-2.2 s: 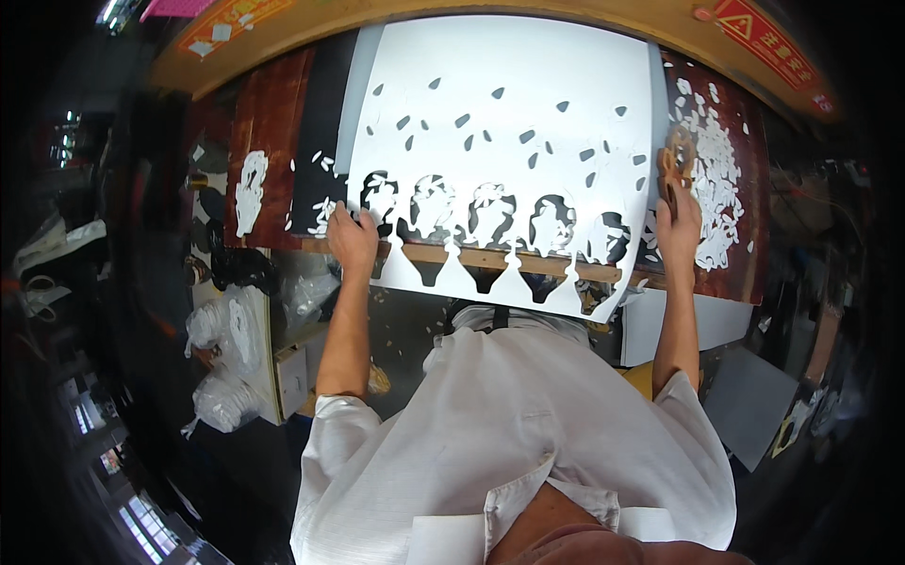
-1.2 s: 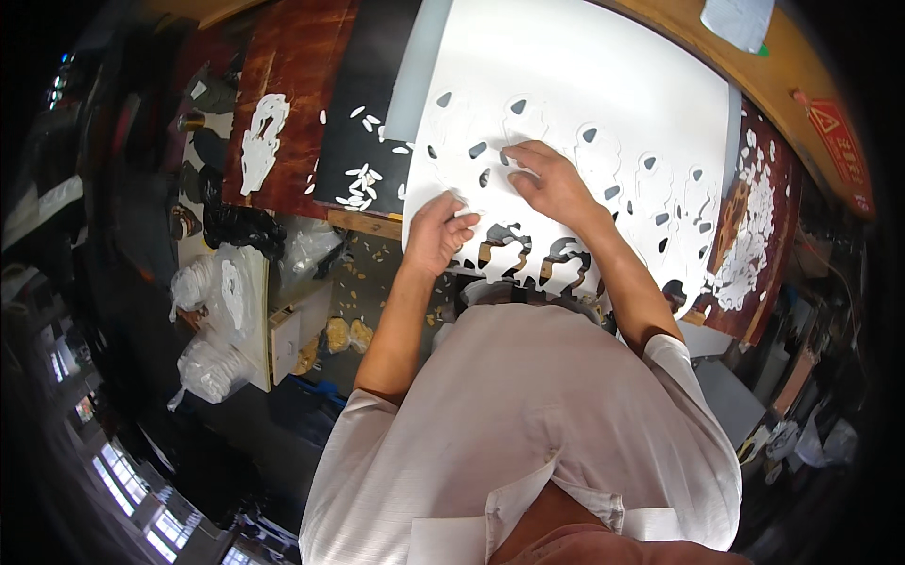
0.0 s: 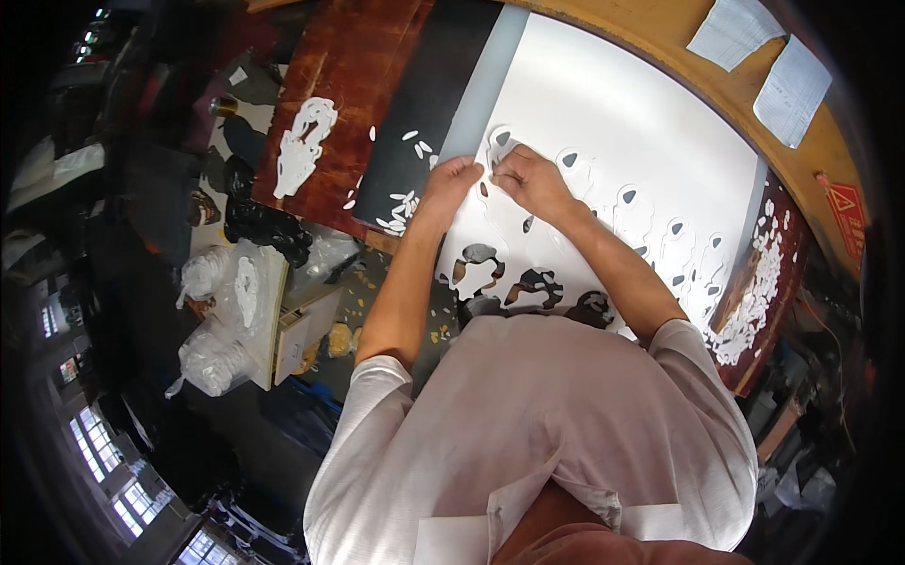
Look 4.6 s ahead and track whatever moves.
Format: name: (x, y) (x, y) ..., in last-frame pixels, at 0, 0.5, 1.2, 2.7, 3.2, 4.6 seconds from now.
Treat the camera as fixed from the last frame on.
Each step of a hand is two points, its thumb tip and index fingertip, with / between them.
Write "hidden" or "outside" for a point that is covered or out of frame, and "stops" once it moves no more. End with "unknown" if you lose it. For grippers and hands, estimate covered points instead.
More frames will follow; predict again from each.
large white die-cut sheet: (608, 184) (604, 184) (610, 197) (602, 186) (600, 186) (587, 201)
white openwork cutout piece: (554, 198) (554, 198) (554, 198) (554, 198) (577, 194) (552, 190)
left hand: (481, 168)/(490, 168) (480, 195)/(487, 202) (481, 193)/(486, 196) (517, 238)/(527, 244) (541, 232)/(552, 232) (546, 235)/(550, 254)
right hand: (502, 187)/(499, 178) (497, 228)/(490, 212) (501, 225)/(497, 217) (559, 243)/(553, 234) (583, 271)/(585, 266) (572, 297)/(577, 295)

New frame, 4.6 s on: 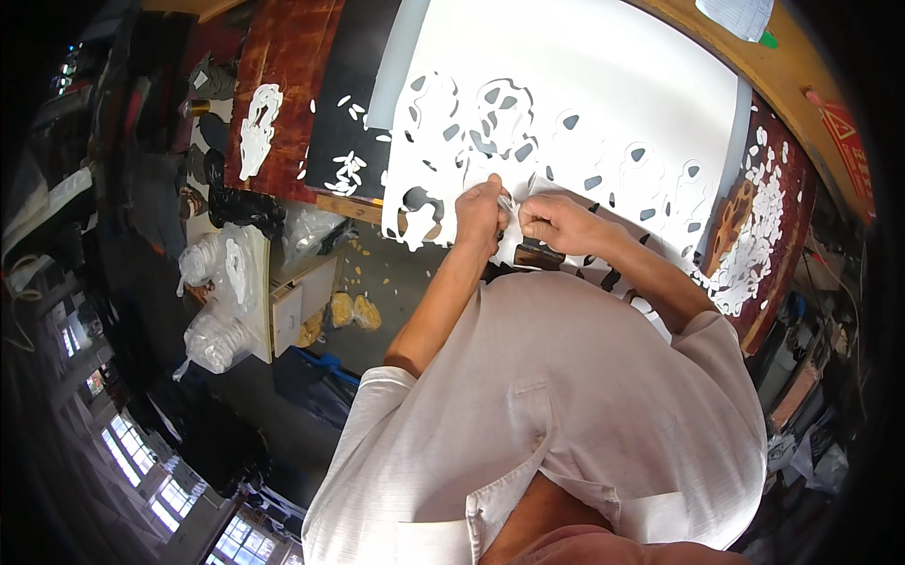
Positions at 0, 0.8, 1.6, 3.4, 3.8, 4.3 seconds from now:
brown metal cutting die: (731, 225) (731, 225) (731, 225) (741, 218) (762, 279) (753, 288)
left hand: (494, 174)/(502, 194) (535, 156)/(542, 142) (546, 136)/(553, 122) (606, 161)/(600, 140) (706, 219)/(708, 210) (776, 236)/(762, 224)
right hand: (523, 237)/(528, 235) (558, 166)/(551, 145) (561, 146)/(562, 133) (719, 217)/(744, 211) (778, 315)/(777, 272) (768, 331)/(764, 274)

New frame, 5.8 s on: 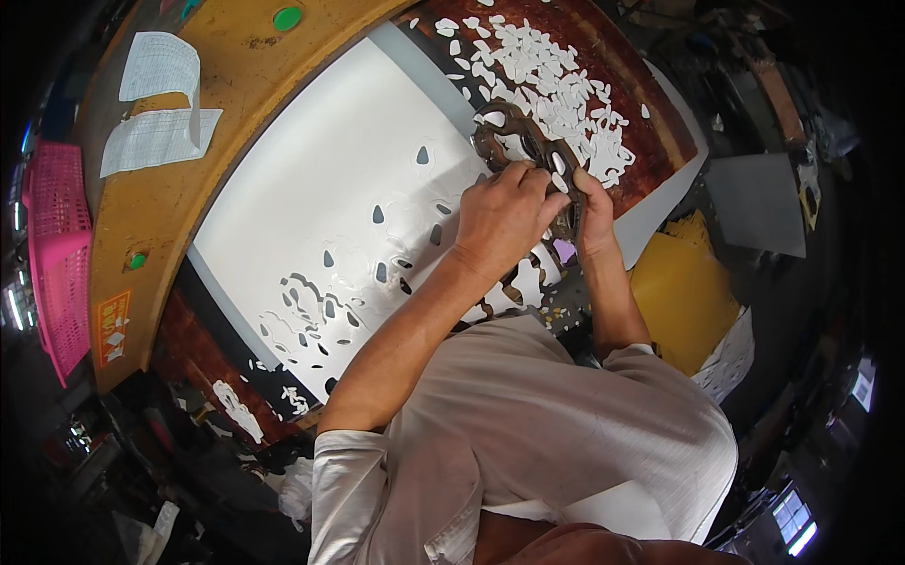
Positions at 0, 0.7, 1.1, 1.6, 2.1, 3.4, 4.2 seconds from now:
brown metal cutting die: (534, 162) (565, 172) (563, 183) (533, 201) (541, 198) (493, 113) (684, 298)
pile of small white scraps: (554, 92) (554, 92) (554, 92) (554, 92) (554, 92) (554, 92) (582, 107)
left hand: (558, 200)/(541, 182) (549, 214)/(542, 209) (505, 134)/(496, 158) (485, 152)/(483, 168) (496, 159)/(492, 165) (461, 286)/(456, 285) (589, 161)/(548, 121)
right hand: (579, 169)/(542, 157) (613, 172)/(585, 152) (619, 203)/(570, 164) (584, 214)/(530, 179) (592, 211)/(538, 175) (477, 122)/(485, 88) (698, 337)/(691, 301)

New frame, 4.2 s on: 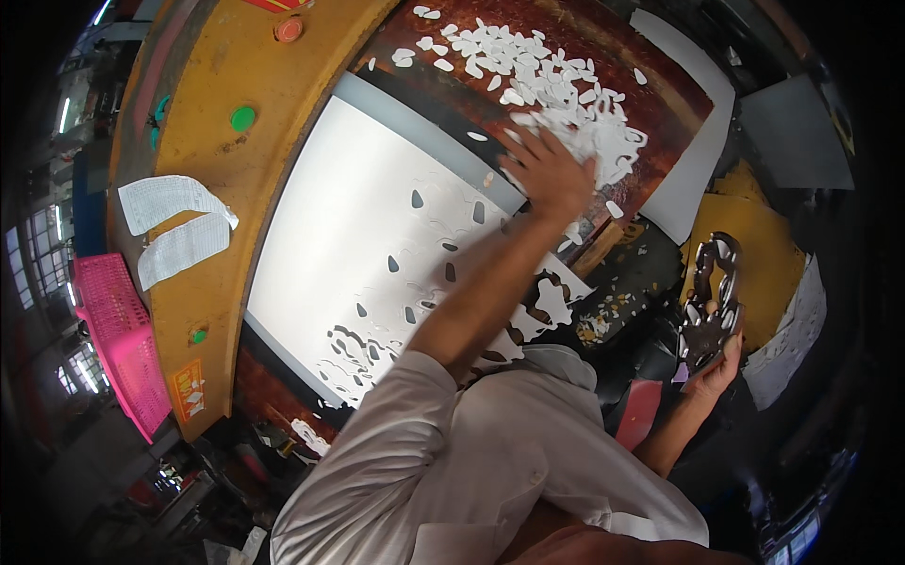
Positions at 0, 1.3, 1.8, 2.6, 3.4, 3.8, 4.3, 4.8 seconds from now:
brown metal cutting die: (710, 304) (677, 300) (632, 182) (441, 118) (460, 127) stops
pile of small white scraps: (559, 106) (593, 138) (592, 124) (596, 166) stops
left hand: (590, 159)/(535, 128) (565, 50)/(548, 29) (607, 202)/(577, 160) (426, 405)/(428, 394) (430, 393)/(429, 382) (420, 390)/(419, 377) (366, 343)/(358, 328) (368, 319)/(356, 310)
right hand: (736, 341)/(728, 296) (705, 330)/(693, 286) (671, 201)/(642, 154) (449, 157)/(443, 132) (420, 306)/(404, 299) (434, 300)/(435, 298) (402, 337)/(387, 332) (481, 371)/(481, 368)

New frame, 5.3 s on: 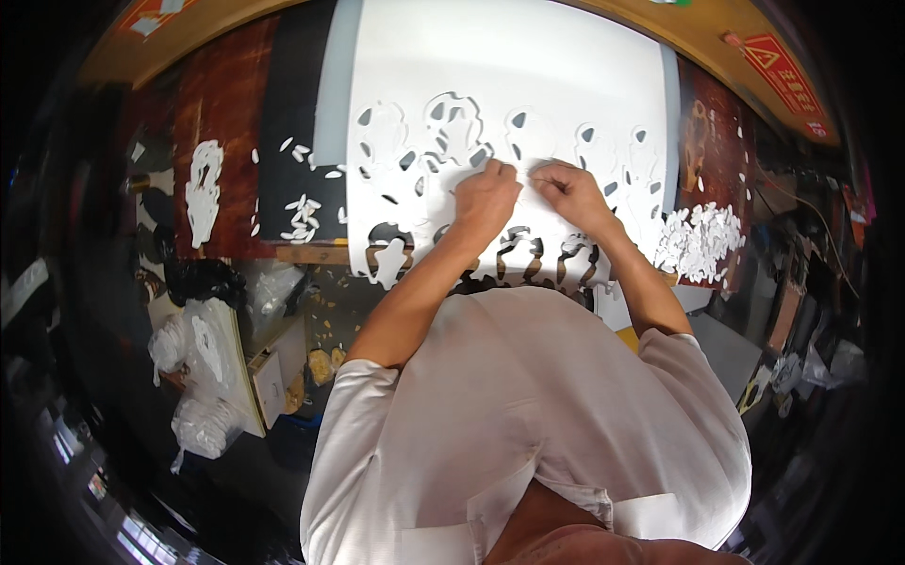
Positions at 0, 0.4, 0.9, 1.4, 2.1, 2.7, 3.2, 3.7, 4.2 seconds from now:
left hand: (516, 187)/(505, 180) (501, 209)/(495, 204) (526, 228)/(528, 234) (522, 213)/(531, 216) (548, 233)/(533, 228) (569, 217)/(581, 226) (578, 213)/(584, 225) (591, 229)/(589, 233) (613, 243)/(596, 234)
right hand: (538, 183)/(534, 178) (540, 201)/(522, 187) (542, 201)/(526, 191) (544, 213)/(533, 208) (620, 217)/(611, 211) (596, 217)/(584, 212) (600, 222)/(598, 222) (641, 247)/(631, 234) (630, 213)/(620, 197)

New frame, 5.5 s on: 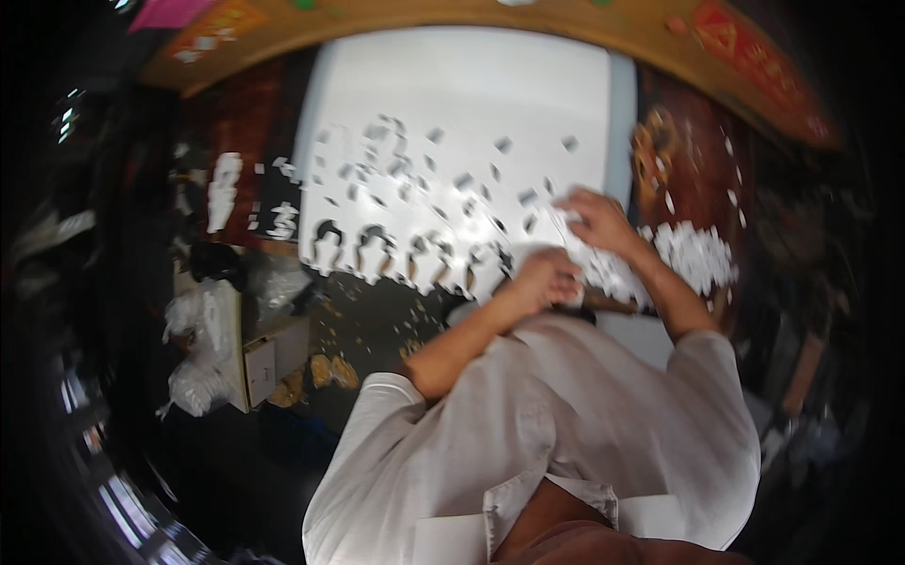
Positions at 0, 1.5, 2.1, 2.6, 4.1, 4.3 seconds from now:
large white die-cut sheet: (460, 162) (448, 152) (451, 147) (451, 147) (448, 149) (439, 154)
white openwork cutout piece: (566, 184) (556, 179) (558, 178) (561, 181) (576, 156) (615, 72)
left hand: (567, 256)/(572, 257) (544, 210)/(544, 220) (542, 211)/(547, 228) (536, 153)/(550, 129) (565, 230)/(569, 231) (567, 240)/(571, 237)
right hand: (576, 225)/(558, 207) (560, 217)/(550, 209) (564, 166)/(556, 154) (551, 167)/(560, 160) (603, 162)/(597, 159) (643, 63)/(636, 73)

